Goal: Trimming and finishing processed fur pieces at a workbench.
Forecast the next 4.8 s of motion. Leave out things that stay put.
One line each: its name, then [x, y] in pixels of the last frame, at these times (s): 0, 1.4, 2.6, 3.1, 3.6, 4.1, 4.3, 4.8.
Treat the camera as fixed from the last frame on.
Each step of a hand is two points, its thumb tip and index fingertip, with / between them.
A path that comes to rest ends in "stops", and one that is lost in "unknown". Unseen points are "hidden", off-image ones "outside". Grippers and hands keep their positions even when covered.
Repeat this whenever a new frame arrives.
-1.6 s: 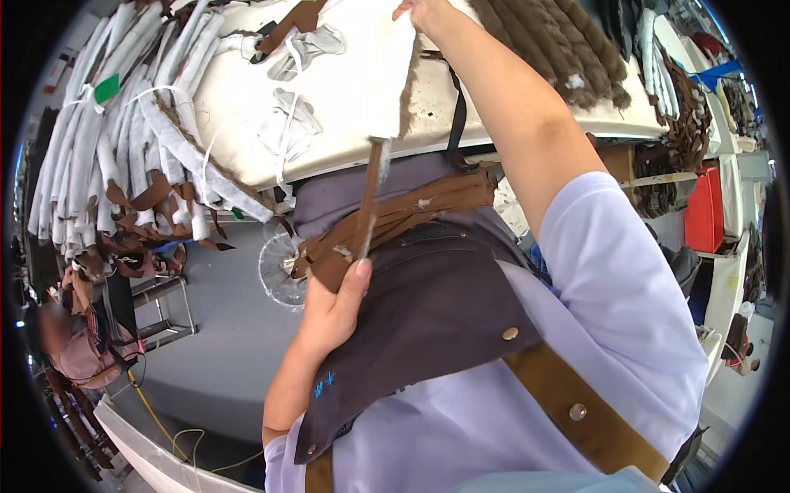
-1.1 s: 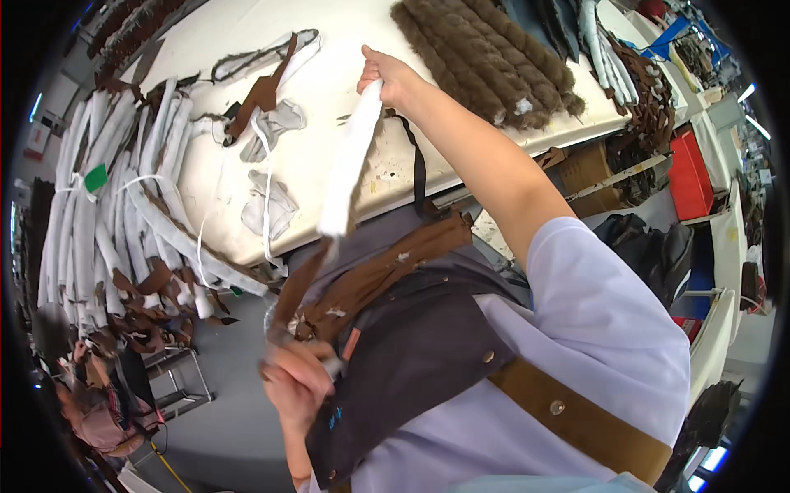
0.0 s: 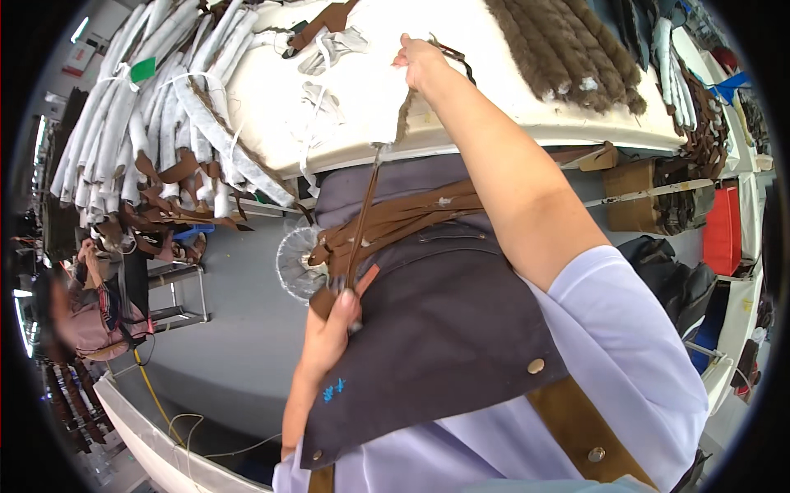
brown fur tube with white lining: [395, 101] [331, 304] [317, 269] [276, 297] [231, 303] [282, 283] [362, 247] [384, 196]
brown ribbon: [359, 228] [255, 263] [244, 237] [235, 274] [188, 333] [201, 256] [251, 238] [332, 158]
left hand: [346, 292]/[352, 306] [251, 250]/[253, 267] [262, 250]/[253, 252] [236, 278]/[232, 286] [201, 341]/[194, 340] [228, 269]/[204, 271] [289, 247]/[268, 257] [361, 221]/[338, 171]
right hand: [400, 34]/[399, 45] [273, 312]/[285, 308] [263, 273]/[272, 274] [300, 308]/[315, 310] [307, 264]/[306, 260] [353, 245]/[325, 224] [453, 220]/[442, 194] [399, 218]/[396, 205]

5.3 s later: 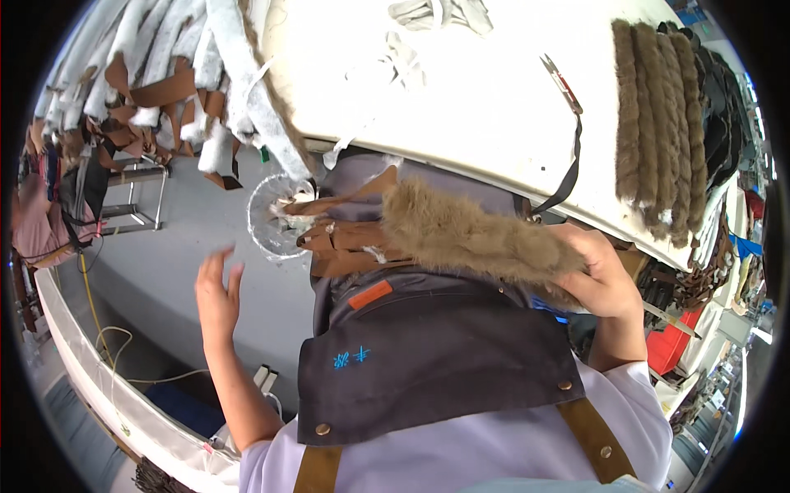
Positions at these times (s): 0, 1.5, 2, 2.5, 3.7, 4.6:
brown fur tube with white lining: [479, 240] [435, 232] [455, 264] [396, 222] [383, 242] [397, 261]
red thread snips with black strap: [562, 84] [562, 84] [568, 81] [426, 267] [406, 272] [463, 216]
brown ribbon: [346, 197] [404, 225] [400, 243] [389, 261] [367, 267] [355, 273]
left hand: [241, 268]/[232, 253] [387, 209]/[408, 260] [388, 247]/[412, 206] [351, 237]/[375, 231] [348, 257]/[353, 281] [343, 253]/[358, 280]
right hand: [554, 278]/[537, 234] [445, 220]/[421, 203] [565, 94]/[571, 82] [447, 245]/[425, 303] [428, 260]/[415, 312] [448, 248]/[447, 242]

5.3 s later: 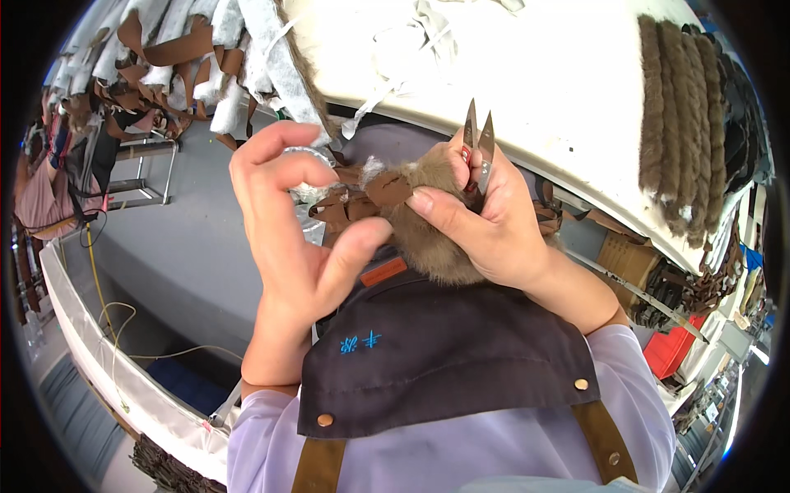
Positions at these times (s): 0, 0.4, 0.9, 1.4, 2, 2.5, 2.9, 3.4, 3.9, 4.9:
brown fur tube with white lining: [434, 234] [444, 239] [434, 223] [399, 209] [406, 210] [431, 240] [480, 234] [459, 226] [391, 198] hidden
red thread snips with black strap: [476, 154] [479, 149] [483, 152] [436, 251] [422, 231] [479, 172] [512, 142] [440, 110] [544, 49] [544, 49]
brown ribbon: [377, 194] [392, 219] [399, 242] [380, 248] [394, 245] [386, 250] [321, 269] hidden hidden hidden
left hand: [393, 221]/[338, 186] [379, 201]/[375, 223] [378, 219]/[396, 234] [363, 225]/[373, 238] [366, 220]/[380, 231] [374, 219]/[379, 244] [265, 238]/[308, 260] [446, 234]/[446, 195] [286, 143]/[332, 135] [471, 269]/[499, 191]
right hand: [410, 202]/[456, 188] [423, 208]/[464, 188] [420, 197]/[460, 178] [454, 223]/[451, 293] [434, 230]/[440, 268] [469, 191]/[459, 210] [469, 203]/[456, 179] [449, 115]/[434, 121] [481, 275]/[459, 186] [477, 277]/[477, 242]

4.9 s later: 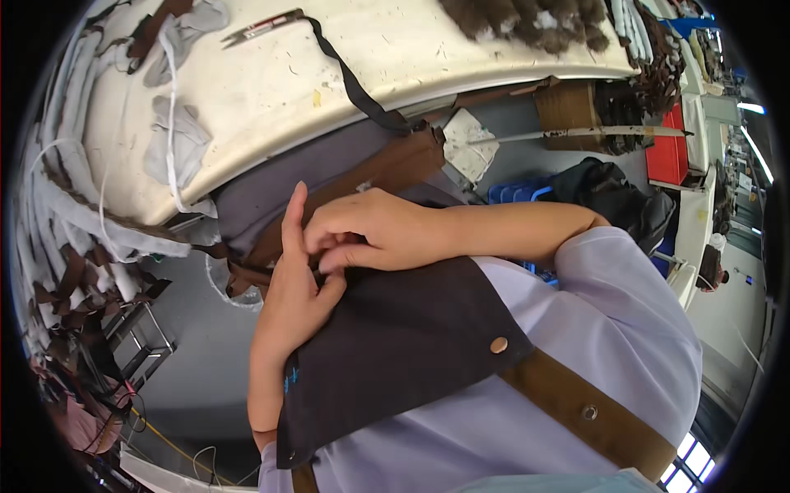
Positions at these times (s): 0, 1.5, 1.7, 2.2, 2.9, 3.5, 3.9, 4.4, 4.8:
white-lined fur tube with brown ribbon: outside outside outside outside outside [130, 346] [191, 382] [184, 306] [202, 309]
right hand: [334, 272]/[307, 246] [476, 487]/[469, 468] outside/[467, 465] [204, 105]/[200, 89] outside [263, 215]/[195, 225] [328, 282]/[254, 277] [154, 317]/[137, 300] [178, 304]/[155, 286]

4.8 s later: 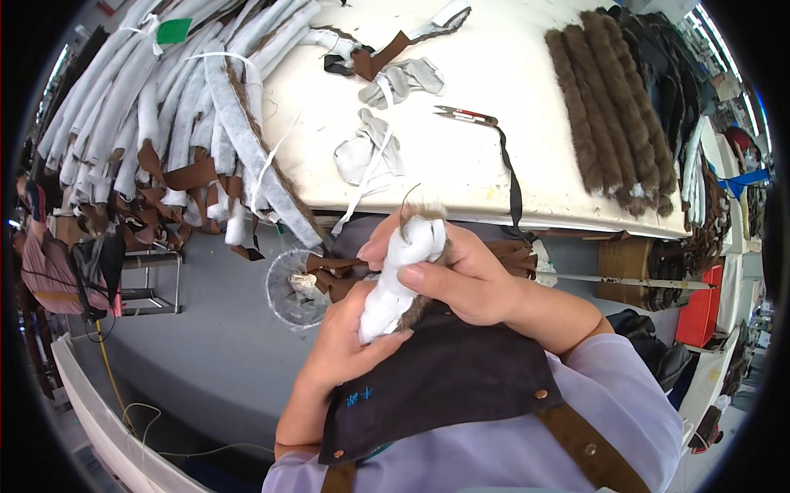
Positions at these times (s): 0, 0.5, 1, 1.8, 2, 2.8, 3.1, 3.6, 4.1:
white-lined fur tube with brown ribbon: [395, 290] [392, 290] [333, 313] [335, 312] [328, 316] [339, 328] [336, 319] [344, 317] [354, 324]
red thread snips with black strap: [467, 116] [467, 116] [467, 101] [434, 336] [433, 343] [426, 363] [432, 351] [433, 349] hidden
left hand: [405, 334]/[389, 287] [408, 340]/[391, 283] [375, 320]/[360, 288] [411, 360]/[395, 335] [412, 362]/[397, 340] [427, 369]/[402, 362] [424, 367]/[407, 347] [425, 371]/[411, 351] [428, 372]/[417, 363]
right hand: [404, 273]/[370, 249] [402, 271]/[371, 250] [478, 120]/[475, 99] [447, 337]/[452, 324] [452, 341]/[454, 332] [438, 361]/[437, 349] [450, 350]/[449, 340] [448, 351]/[447, 337] [453, 357]/[451, 351]

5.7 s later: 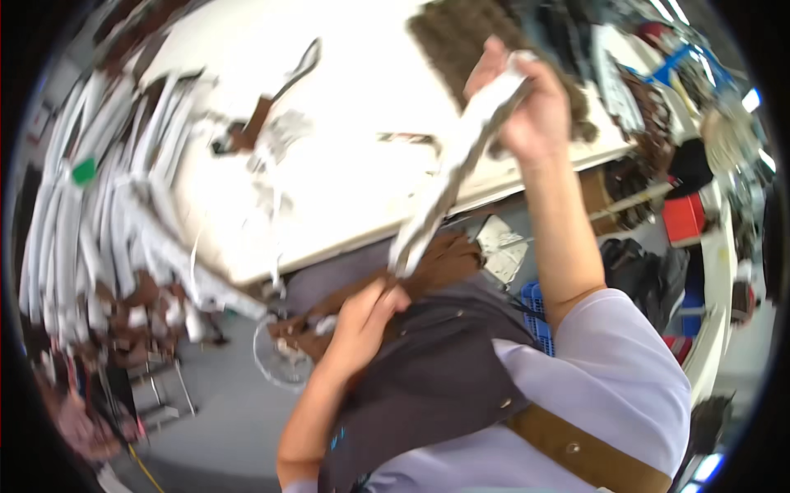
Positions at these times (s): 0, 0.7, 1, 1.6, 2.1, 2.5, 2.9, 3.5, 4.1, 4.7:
white-lined fur tube with brown ribbon: [454, 170] [499, 278] [515, 282] [494, 278] [499, 263] [497, 255] [495, 262] [528, 246] [502, 257] [391, 255]
left hand: [394, 298]/[399, 306] [433, 384]/[411, 390] [437, 388]/[418, 395] [453, 280]/[467, 267] [479, 308]/[457, 321] [470, 338]/[456, 367] [487, 331]/[465, 347] [439, 376]/[424, 400] [455, 306]/[446, 266] [346, 167]/[356, 152]
right hand: [523, 58]/[504, 53] [530, 216]/[528, 222] [540, 230]/[537, 231] [527, 209]/[526, 227] [524, 198]/[526, 209] [518, 205]/[517, 210] [496, 230]/[489, 238] [537, 211]/[536, 211] [575, 189]/[542, 214] [375, 253]/[379, 263]

